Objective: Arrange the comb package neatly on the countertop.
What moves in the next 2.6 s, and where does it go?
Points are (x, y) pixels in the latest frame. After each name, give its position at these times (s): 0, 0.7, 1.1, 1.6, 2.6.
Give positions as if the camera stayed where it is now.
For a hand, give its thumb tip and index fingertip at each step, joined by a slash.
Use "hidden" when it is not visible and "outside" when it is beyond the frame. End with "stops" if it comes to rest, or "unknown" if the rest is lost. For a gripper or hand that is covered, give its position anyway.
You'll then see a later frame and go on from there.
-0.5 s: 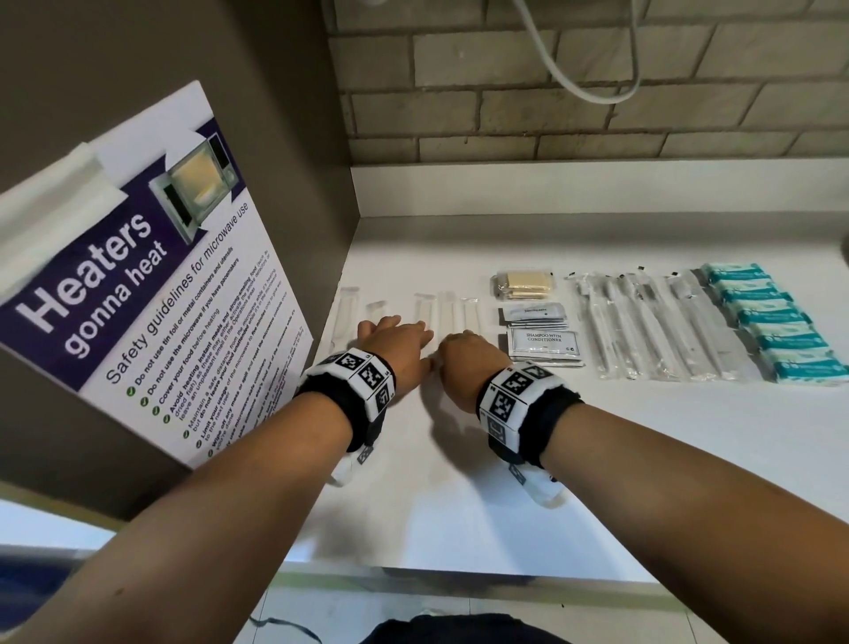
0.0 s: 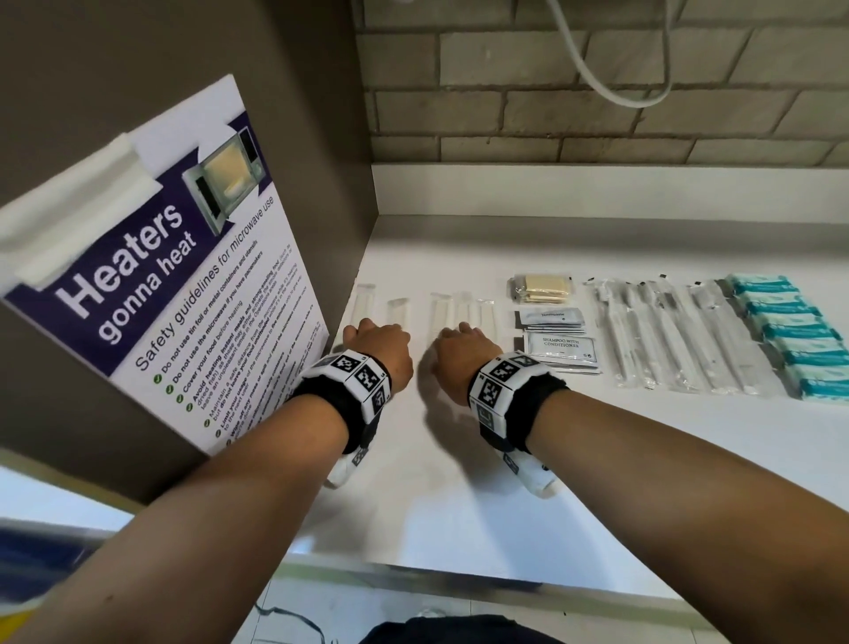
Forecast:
comb in clear wrapper: (359, 312) (359, 312) (359, 312) (371, 311) (385, 313)
left hand: (400, 356)/(397, 355) (414, 350)/(412, 341) (406, 338)/(406, 332) (367, 356)/(369, 347) (374, 353)/(380, 339)
right hand: (443, 366)/(445, 342) (440, 373)/(441, 347) (442, 365)/(439, 344) (411, 355)/(412, 338) (414, 356)/(418, 351)

